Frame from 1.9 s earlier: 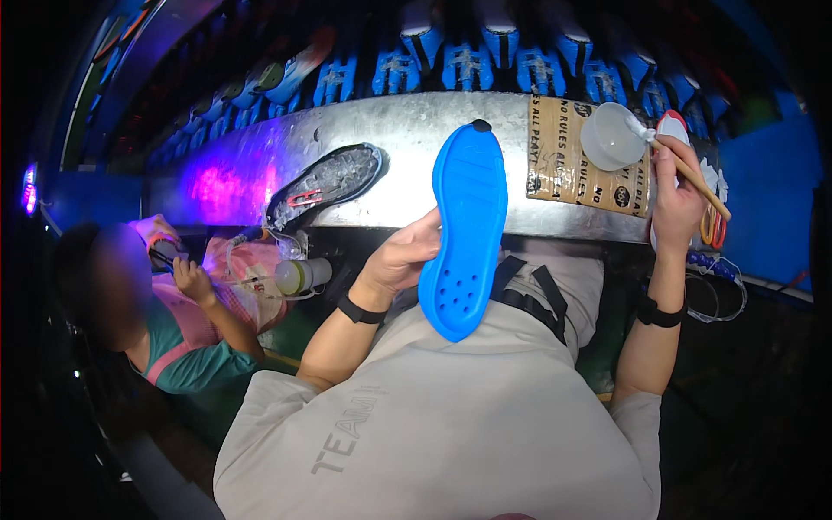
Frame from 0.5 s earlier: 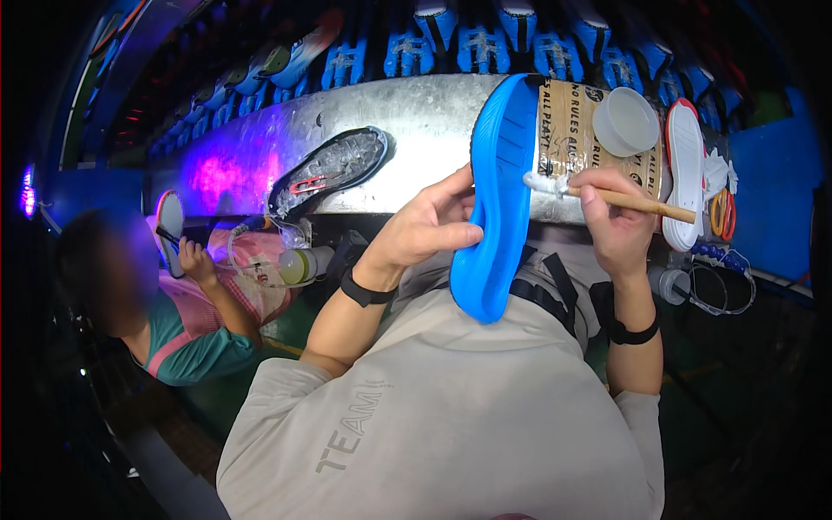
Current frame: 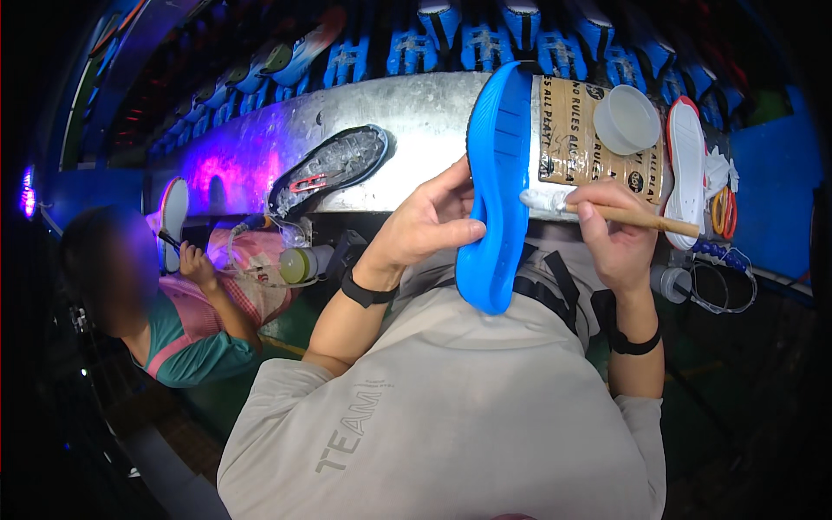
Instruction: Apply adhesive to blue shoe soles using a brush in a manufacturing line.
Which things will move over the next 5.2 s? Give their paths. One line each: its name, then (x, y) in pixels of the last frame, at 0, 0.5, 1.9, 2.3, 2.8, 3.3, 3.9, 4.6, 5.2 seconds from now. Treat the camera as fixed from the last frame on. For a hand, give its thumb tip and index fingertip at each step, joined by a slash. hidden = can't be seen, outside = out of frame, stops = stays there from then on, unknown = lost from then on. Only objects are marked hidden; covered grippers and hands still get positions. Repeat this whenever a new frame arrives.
wooden-handled adhesive brush: (614, 214) (612, 246) (584, 191) (579, 191) (583, 194) (601, 185) (685, 127) (612, 160) (596, 178)
blue shoe sole: hidden hidden hidden hidden outside outside (450, 160) (479, 152) (477, 151)
right hand: (582, 204)/(578, 201) (578, 240)/(574, 238) (569, 183)/(568, 168) (566, 182)/(565, 167) (570, 186)/(566, 169) (585, 177)/(580, 165) (662, 121)/(661, 125) (587, 154)/(580, 140) (565, 168)/(559, 161)

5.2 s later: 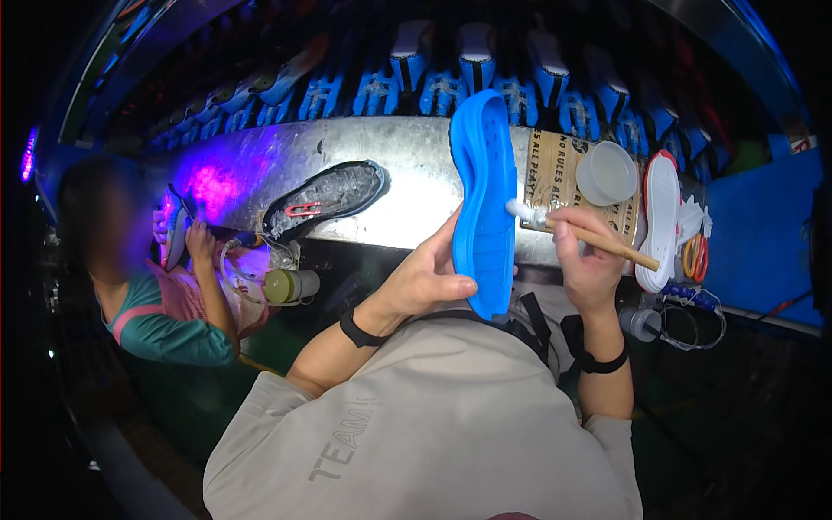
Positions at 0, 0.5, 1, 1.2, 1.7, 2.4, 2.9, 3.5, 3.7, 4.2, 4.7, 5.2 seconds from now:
wooden-handled adhesive brush: (585, 235) (582, 262) (583, 269) (584, 277) (589, 272) (555, 229) (547, 233) (547, 241) (541, 242) (539, 239) (660, 198) (662, 191)
blue shoe sole: (486, 205) (473, 192) (475, 172) (478, 175) (481, 176) (422, 168) outside hidden hidden hidden hidden hidden
blue shoe sole: hidden hidden hidden hidden hidden hidden outside outside outside outside outside (427, 207)
left hand: (476, 286)/(490, 207) (467, 275)/(479, 195) (478, 285)/(471, 179) (478, 288)/(480, 185) (479, 292)/(478, 180) (331, 201)/(447, 184) (176, 13)/outside outside outside outside (253, 7)/outside (386, 212)/(447, 206)
right hand: (559, 225)/(555, 219) (555, 253)/(550, 249) (554, 259)/(552, 255) (555, 270)/(550, 268) (562, 264)/(555, 260) (544, 224)/(543, 209) (536, 227)/(534, 212) (536, 231)/(535, 215) (529, 233)/(530, 217) (526, 228)/(527, 214) (642, 186)/(637, 186) (645, 181)/(641, 180)

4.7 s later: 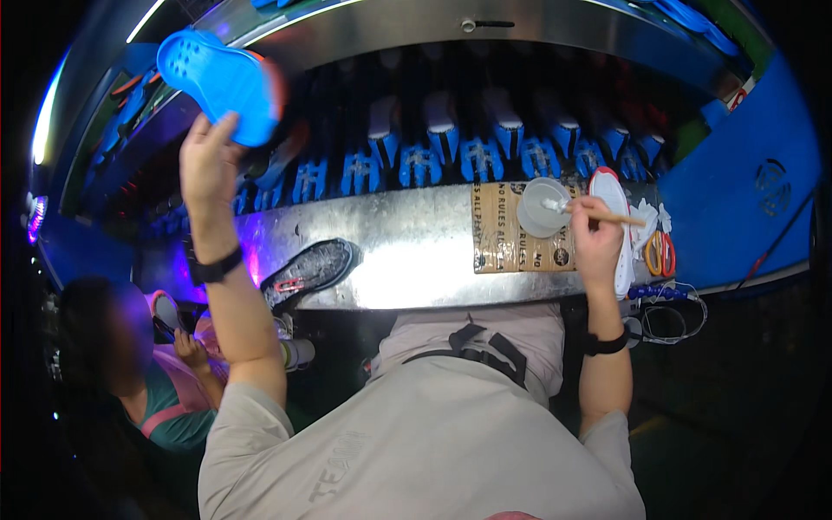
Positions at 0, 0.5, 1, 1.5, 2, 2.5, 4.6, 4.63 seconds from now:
wooden-handled adhesive brush: (594, 213) (595, 206) (507, 263) (497, 275) (496, 282) (492, 283) (500, 265) (499, 264)
blue shoe sole: (225, 86) (391, 267) (409, 262) (412, 266) (398, 258) (393, 250) (349, 245) (349, 242)
left hand: (233, 117)/(236, 102) (360, 276)/(411, 265) (410, 309)/(410, 248) (416, 317)/(413, 247) (400, 311)/(405, 242) (401, 319)/(400, 238) (311, 259)/(389, 236) (310, 260)/(394, 240)
right hand: (574, 208)/(571, 209) (577, 203)/(574, 203) (487, 262)/(482, 252) (476, 271)/(474, 266) (471, 281)/(467, 279) (468, 282)/(464, 278) (482, 263)/(479, 251) (482, 262)/(479, 251)

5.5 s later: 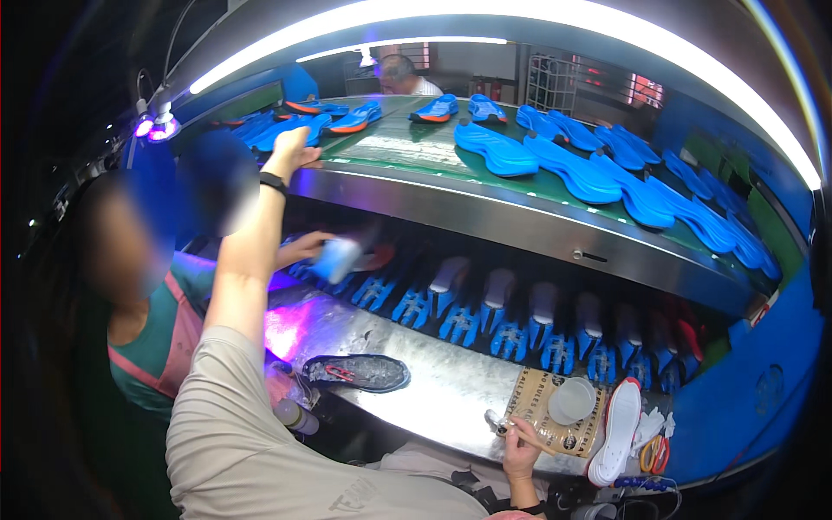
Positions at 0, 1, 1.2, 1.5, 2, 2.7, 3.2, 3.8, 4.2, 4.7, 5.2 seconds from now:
wooden-handled adhesive brush: (524, 435) (606, 402) (599, 397) (608, 407) (540, 421) (545, 413) (519, 441) (515, 448) (514, 461) (528, 435) (521, 445)
blue shoe sole: hidden (370, 300) (412, 405) (433, 440) (454, 430) (455, 433) (450, 415) (445, 408) (443, 406) (406, 209) hidden
left hand: (308, 129)/(306, 137) (300, 238)/(303, 234) (392, 334)/(400, 338) (410, 415)/(455, 423) (435, 438)/(462, 413) (437, 448)/(466, 416) (434, 431)/(458, 398) (429, 425)/(453, 386) (425, 423)/(448, 384) (382, 201)/(413, 188) (339, 139)/(340, 131)
right hand: (511, 430)/(513, 421) (594, 395)/(592, 396) (585, 395)/(586, 398) (596, 400)/(595, 399) (525, 417)/(523, 409) (529, 408)/(528, 402) (497, 436)/(495, 432) (495, 443)/(493, 439) (493, 457)/(492, 452) (518, 429)/(515, 424) (509, 440)/(508, 434)

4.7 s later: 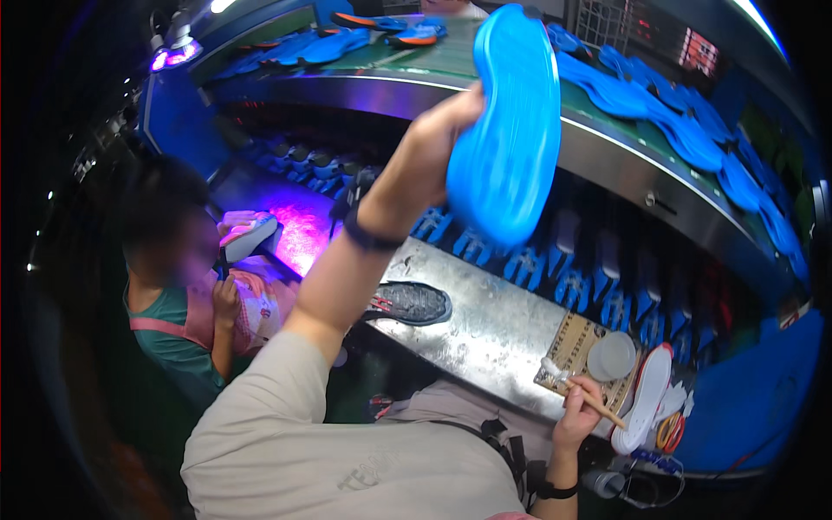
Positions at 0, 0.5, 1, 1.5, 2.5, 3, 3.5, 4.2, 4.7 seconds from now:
wooden-handled adhesive brush: (585, 395) (570, 403) (638, 394) (644, 372) (583, 372) (567, 388) (563, 392) stops
blue shoe sole: (419, 32) (419, 32) (419, 50) (447, 128) (510, 350) (510, 347) (506, 342) stops
left hand: (483, 113)/(517, 104) (396, 48)/(396, 40) (392, 17)/(394, 29) (411, 162)/(430, 150) (484, 394)/(503, 345) (482, 393)/(504, 342) (479, 386)/(504, 337) unknown
right hand: (577, 388)/(573, 382) (560, 396)/(559, 389) (628, 383)/(629, 378) (633, 367)/(633, 364) (572, 366)/(568, 357) (554, 380)/(552, 372) (548, 382)/(547, 374) stops

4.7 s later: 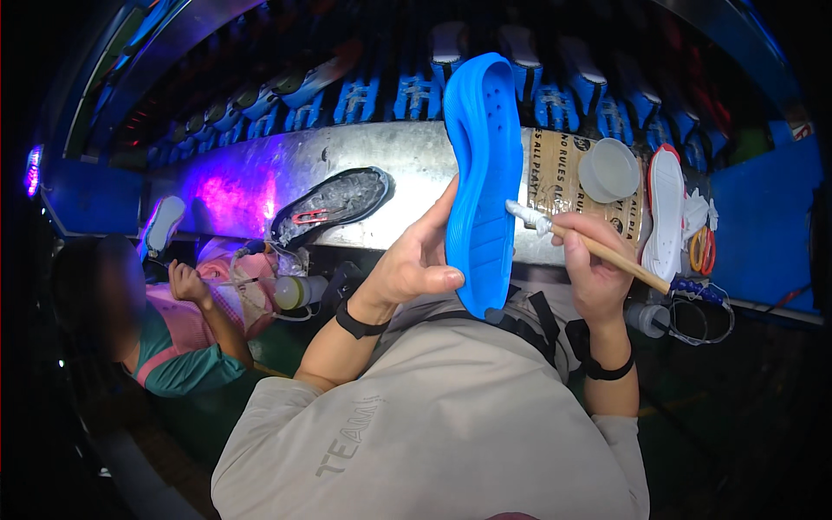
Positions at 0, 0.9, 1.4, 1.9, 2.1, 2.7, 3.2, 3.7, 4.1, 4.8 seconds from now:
wooden-handled adhesive brush: (589, 243) (582, 281) (581, 287) (583, 239) (564, 235) (553, 237) (551, 236) (560, 236) (666, 197) (653, 190)
blue shoe sole: (485, 188) (460, 166) (461, 163) (433, 163) (429, 159) outside (161, 7) hidden hidden hidden
blue shoe sole: hidden hidden hidden hidden hidden hidden hidden (171, 8) (144, 33) (402, 274)
left hand: (464, 278)/(472, 177) (448, 276)/(458, 165) (450, 273)/(461, 161) (352, 184)/(467, 170) (352, 183)/(453, 169) outside (162, 5)/(153, 18) (150, 37)/(152, 45) (111, 87)/(110, 95) (352, 184)/(395, 167)
right hand: (567, 235)/(559, 223) (553, 270)/(545, 260) (553, 277)/(546, 265) (573, 227)/(572, 207) (554, 227)/(552, 206) (539, 224)/(535, 207) (538, 225)/(534, 207) (546, 222)/(545, 209) (646, 183)/(643, 180) (632, 177)/(630, 175)

